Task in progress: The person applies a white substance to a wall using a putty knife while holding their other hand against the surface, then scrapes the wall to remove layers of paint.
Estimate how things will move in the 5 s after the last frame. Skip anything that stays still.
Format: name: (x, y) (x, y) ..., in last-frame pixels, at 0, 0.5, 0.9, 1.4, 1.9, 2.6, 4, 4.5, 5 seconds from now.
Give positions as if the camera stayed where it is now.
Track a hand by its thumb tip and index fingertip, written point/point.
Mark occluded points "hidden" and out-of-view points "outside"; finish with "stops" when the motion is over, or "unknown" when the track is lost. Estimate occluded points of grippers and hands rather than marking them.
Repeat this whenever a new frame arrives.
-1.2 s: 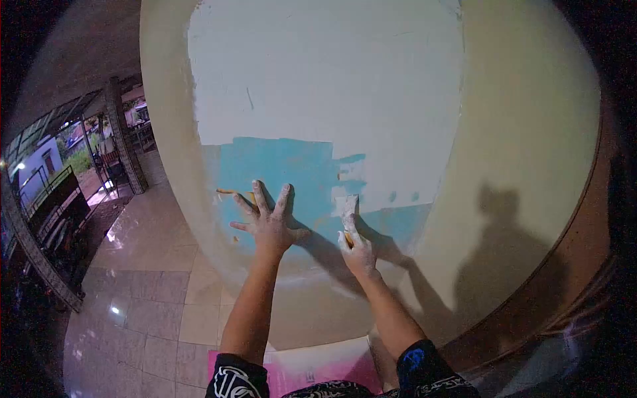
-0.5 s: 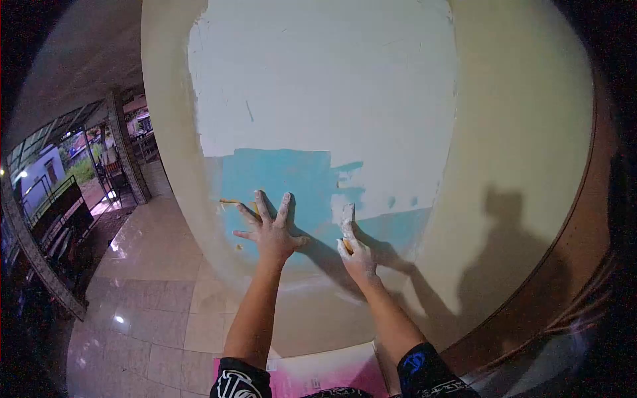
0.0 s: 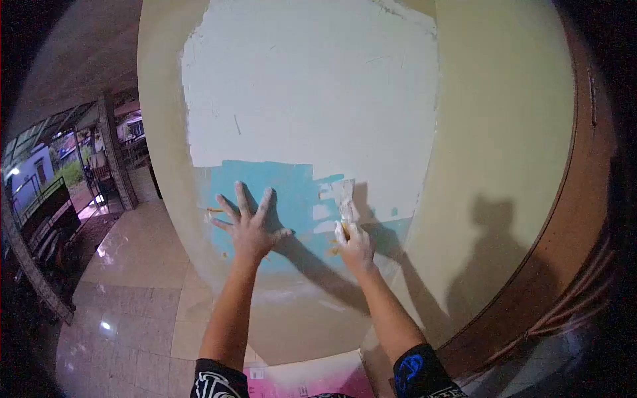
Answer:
putty knife with yellow handle: (344, 205) (335, 188) (332, 196) (330, 189) (329, 201) (332, 202) (349, 190) (355, 187) (357, 192)
left hand: (288, 237)/(269, 192) (285, 225)/(264, 162) stops
right hand: (337, 228)/(345, 206) (330, 210)/(334, 186) (326, 213)/(333, 188) (325, 211)/(331, 189) (322, 220)/(330, 194) (326, 219)/(334, 194) (344, 208)/(351, 184) (350, 205)/(357, 183) (352, 210)/(360, 187)

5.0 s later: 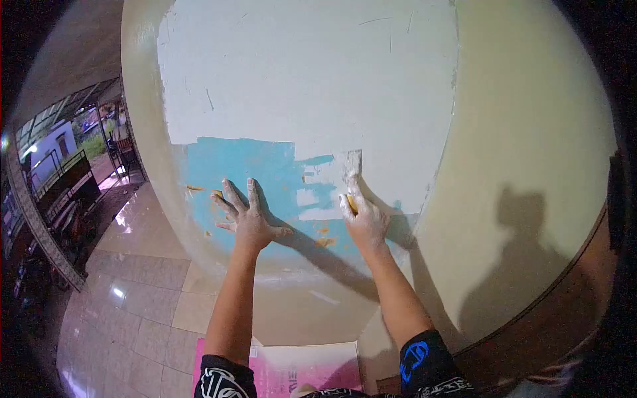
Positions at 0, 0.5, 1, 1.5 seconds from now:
putty knife with yellow handle: (351, 179) (350, 198) (350, 215) (348, 234)
left hand: (288, 233)/(249, 180) (289, 234)/(250, 179) (288, 233)/(250, 179) (293, 238)/(243, 195)
right hand: (345, 200)/(354, 174) (343, 217)/(353, 193) (342, 232)/(352, 210) (339, 246)/(351, 225)

